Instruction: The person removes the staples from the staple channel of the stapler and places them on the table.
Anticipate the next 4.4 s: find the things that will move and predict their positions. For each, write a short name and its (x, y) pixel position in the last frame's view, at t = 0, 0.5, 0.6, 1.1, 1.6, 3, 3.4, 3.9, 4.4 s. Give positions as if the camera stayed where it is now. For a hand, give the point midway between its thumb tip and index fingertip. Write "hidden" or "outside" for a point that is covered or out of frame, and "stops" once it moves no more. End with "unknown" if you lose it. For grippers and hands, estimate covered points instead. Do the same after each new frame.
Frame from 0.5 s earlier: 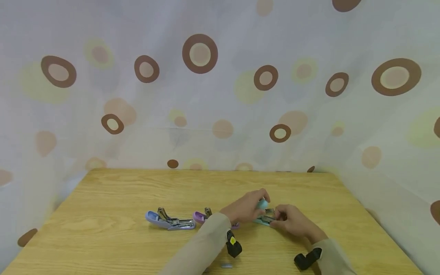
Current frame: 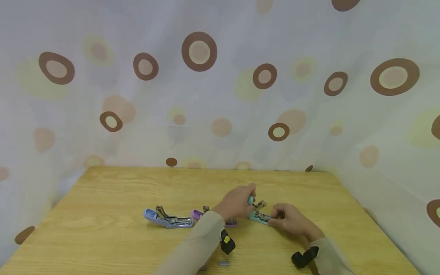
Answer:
teal stapler: (259, 215) (254, 214) (253, 214) (254, 214) (254, 213) (255, 214) (254, 215) (254, 214) (245, 208)
small silver strip of staples: hidden hidden hidden hidden hidden hidden (271, 215) (269, 211) (248, 227)
left hand: (258, 200) (245, 203) (246, 203) (247, 204) (248, 203) (250, 204) (249, 204) (249, 202) (238, 206)
right hand: (273, 219) (273, 218) (273, 218) (269, 212) (268, 214) (275, 211) (274, 208) (270, 208) (252, 223)

